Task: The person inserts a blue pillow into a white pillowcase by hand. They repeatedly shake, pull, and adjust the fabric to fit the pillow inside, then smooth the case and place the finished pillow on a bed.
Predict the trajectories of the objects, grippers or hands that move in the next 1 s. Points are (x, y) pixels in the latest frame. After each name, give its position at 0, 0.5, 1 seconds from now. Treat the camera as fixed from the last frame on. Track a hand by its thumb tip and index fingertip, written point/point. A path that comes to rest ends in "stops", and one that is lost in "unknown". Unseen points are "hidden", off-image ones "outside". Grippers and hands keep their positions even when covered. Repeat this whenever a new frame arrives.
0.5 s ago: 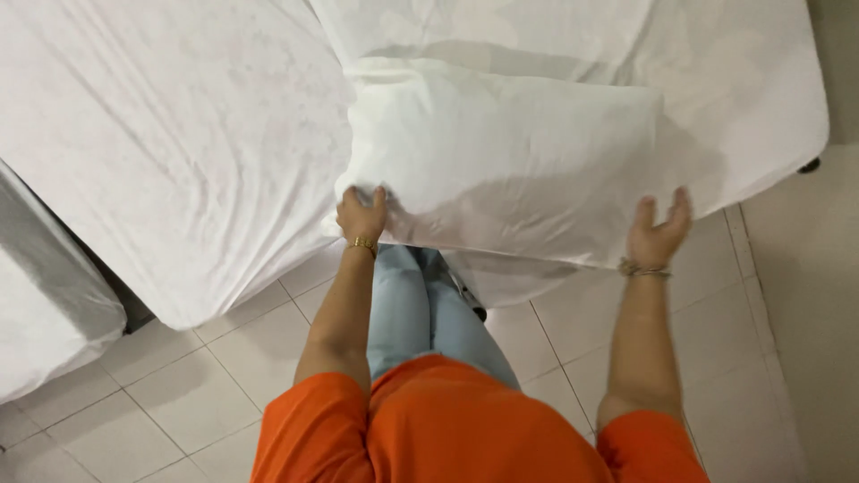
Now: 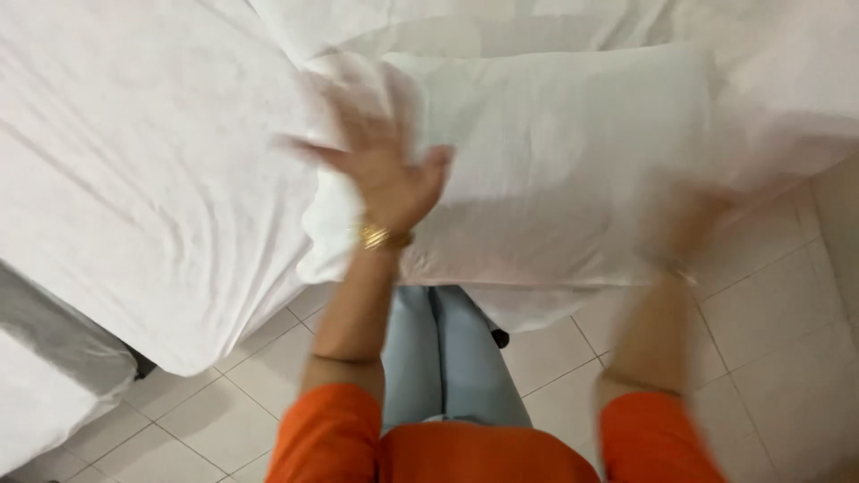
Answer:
pillow in white pillowcase: (510, 168) (497, 183) (455, 252)
left hand: (443, 149)/(409, 96) (393, 213)/(361, 175) (274, 258)/(276, 262)
right hand: (566, 185)/(617, 159) (635, 208)/(680, 194) (644, 234)/(657, 238)

